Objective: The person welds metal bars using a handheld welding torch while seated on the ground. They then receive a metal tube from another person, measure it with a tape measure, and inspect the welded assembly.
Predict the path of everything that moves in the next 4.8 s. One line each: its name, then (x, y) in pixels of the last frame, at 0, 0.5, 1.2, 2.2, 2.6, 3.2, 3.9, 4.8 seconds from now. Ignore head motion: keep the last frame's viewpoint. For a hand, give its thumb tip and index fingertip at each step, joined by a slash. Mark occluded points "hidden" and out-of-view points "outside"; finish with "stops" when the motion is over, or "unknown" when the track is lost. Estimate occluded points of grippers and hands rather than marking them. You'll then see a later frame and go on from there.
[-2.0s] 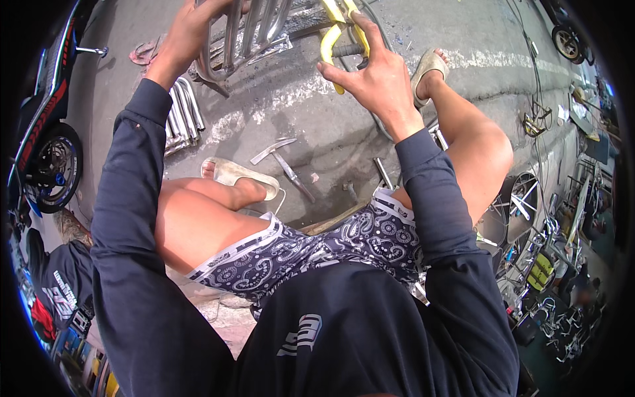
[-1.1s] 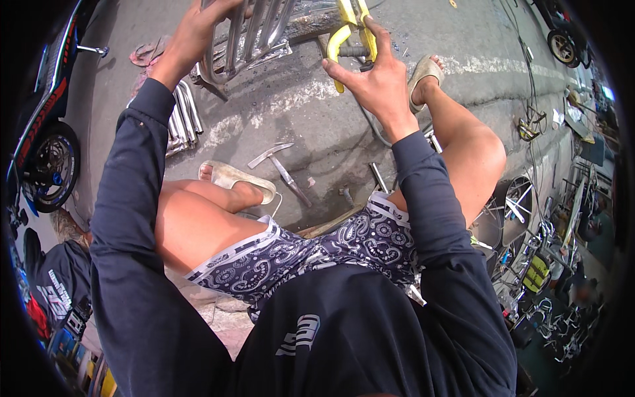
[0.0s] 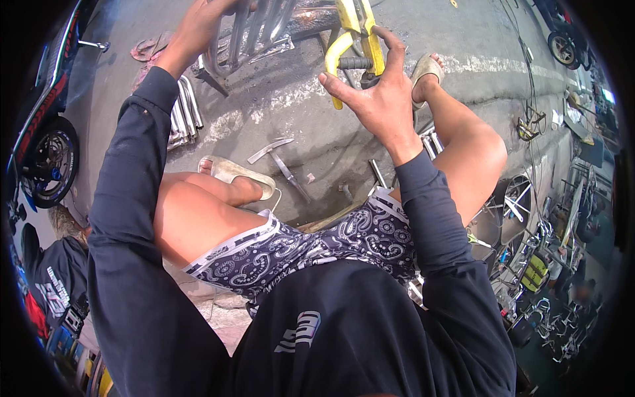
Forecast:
yellow welding electrode holder: (355, 44) (312, 109) (286, 117) (296, 107) (360, 95) (336, 41) (363, 54) (333, 57)
welded rack of bent metal tubes: (248, 32) (241, 45) (255, 33) (257, 36) (246, 36) (256, 25) stops
left hand: outside outside outside outside/(262, 4) outside/(266, 0) outside/(267, 3) outside/(266, 3) outside
right hand: (324, 81)/(376, 32) (291, 168)/(335, 92) (287, 174)/(308, 106) (295, 171)/(310, 102) (345, 155)/(374, 81) (308, 73)/(357, 40) (352, 53)/(372, 59) (308, 90)/(350, 55)

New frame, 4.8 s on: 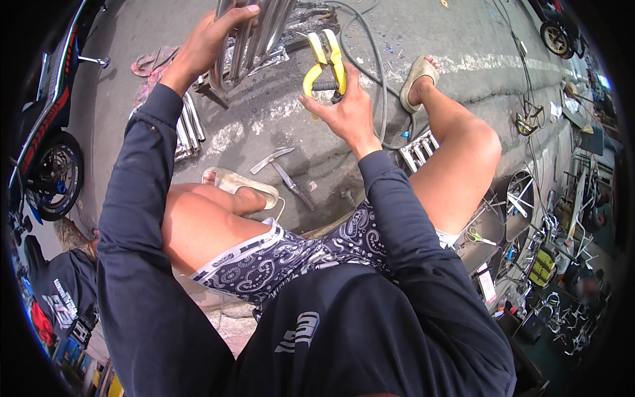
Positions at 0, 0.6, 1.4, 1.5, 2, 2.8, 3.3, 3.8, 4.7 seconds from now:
yellow welding electrode holder: (326, 66) (335, 57) (350, 55) (351, 55) (356, 56) (348, 54) (350, 53) (345, 52) (353, 51)
left hand: (255, 6)/(256, 12) (243, 12)/(252, 13) (242, 11)/(252, 9) (239, 11)/(248, 8) (241, 14)/(247, 11) (237, 12)/(245, 7) (239, 12)/(247, 10) (239, 12)/(247, 9) (242, 7)/(249, 18)
right hand: (304, 99)/(343, 63) (309, 89)/(350, 58) (328, 67)/(345, 68) (329, 66)/(346, 69) (333, 66)/(350, 65) (322, 73)/(344, 66) (325, 72)/(347, 67) (320, 75)/(348, 60) (329, 71)/(348, 63)

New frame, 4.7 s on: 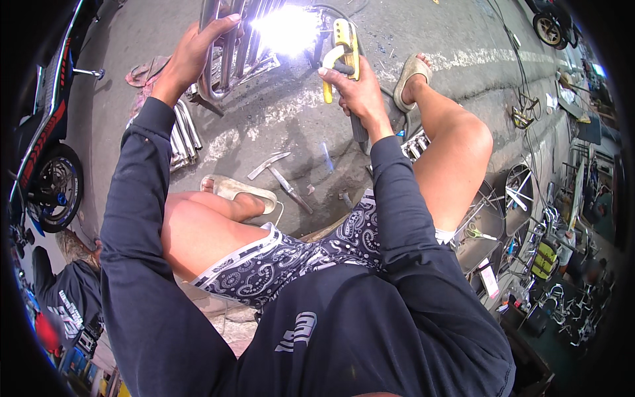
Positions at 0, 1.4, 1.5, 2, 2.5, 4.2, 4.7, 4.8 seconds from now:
yellow welding electrode holder: (343, 54) (321, 59) (321, 59) (321, 57) (324, 119) (266, 150) (260, 146) (260, 146)
welded rack of bent metal tubes: (237, 42) (240, 47) (240, 47) (240, 46) (242, 63) (254, 66) stops
left hand: (230, 17)/(238, 27) (227, 22)/(233, 18) (227, 21)/(233, 17) (236, 24)/(239, 21) (258, 17)/(253, 29) (271, 22)/(260, 22) (273, 18)/(259, 10) (268, 22)/(259, 12)
right hand: (320, 75)/(339, 66) (296, 91)/(336, 54) (296, 92)/(335, 55) (296, 92)/(336, 55) (300, 169)/(346, 95) (274, 194)/(285, 125) (272, 193)/(277, 124) (272, 193)/(277, 125)

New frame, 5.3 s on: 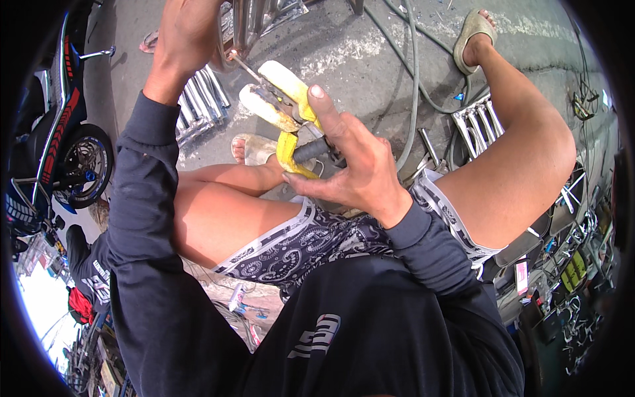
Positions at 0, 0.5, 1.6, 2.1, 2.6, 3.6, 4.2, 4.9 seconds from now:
yellow welding electrode holder: (292, 118) (290, 110) (288, 112) (291, 111) (294, 104) (298, 101) stops
welded rack of bent metal tubes: (250, 22) (248, 22) (240, 25) (235, 26) (220, 30) (226, 32) (228, 31) (231, 33)
right hand: (304, 174)/(315, 89) (303, 167)/(313, 80) (304, 165)/(309, 84) (300, 166)/(312, 83) (294, 163)/(315, 71) stops

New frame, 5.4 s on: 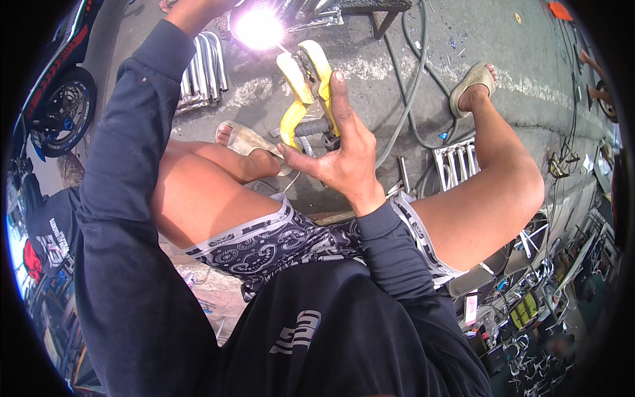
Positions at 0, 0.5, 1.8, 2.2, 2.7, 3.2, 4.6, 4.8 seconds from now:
yellow welding electrode holder: (310, 96) (320, 96) (311, 93) (308, 94) (309, 93) (310, 94) (333, 83) (326, 80)
right hand: (289, 150)/(340, 72) (289, 148)/(350, 70) (288, 147)/(345, 69) (288, 147)/(338, 70) (286, 145)/(339, 69) (285, 146)/(338, 70) (294, 132)/(363, 71) (291, 129)/(356, 65)

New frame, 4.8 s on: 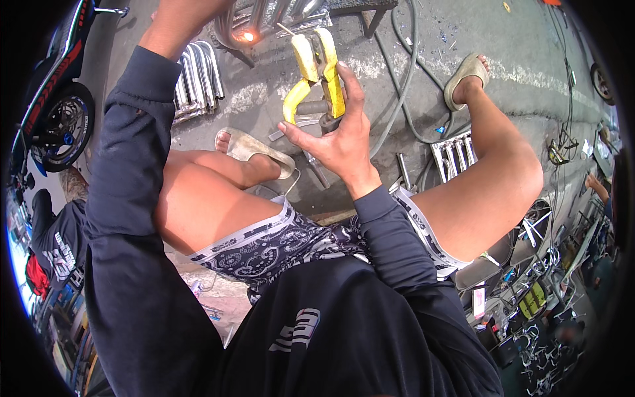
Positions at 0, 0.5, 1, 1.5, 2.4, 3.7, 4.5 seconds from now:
yellow welding electrode holder: (316, 79) (307, 74) (297, 75) (303, 73) (299, 72) (306, 66) (297, 72)
welded rack of bent metal tubes: (260, 17) (267, 22) (273, 18) (277, 17) (277, 15) (266, 16) (255, 12)
right hand: (284, 130)/(344, 62) (280, 126)/(332, 59) (277, 127)/(319, 63) (278, 128)/(325, 62) (279, 126)/(319, 62) (278, 121)/(330, 55) (272, 120)/(319, 56)

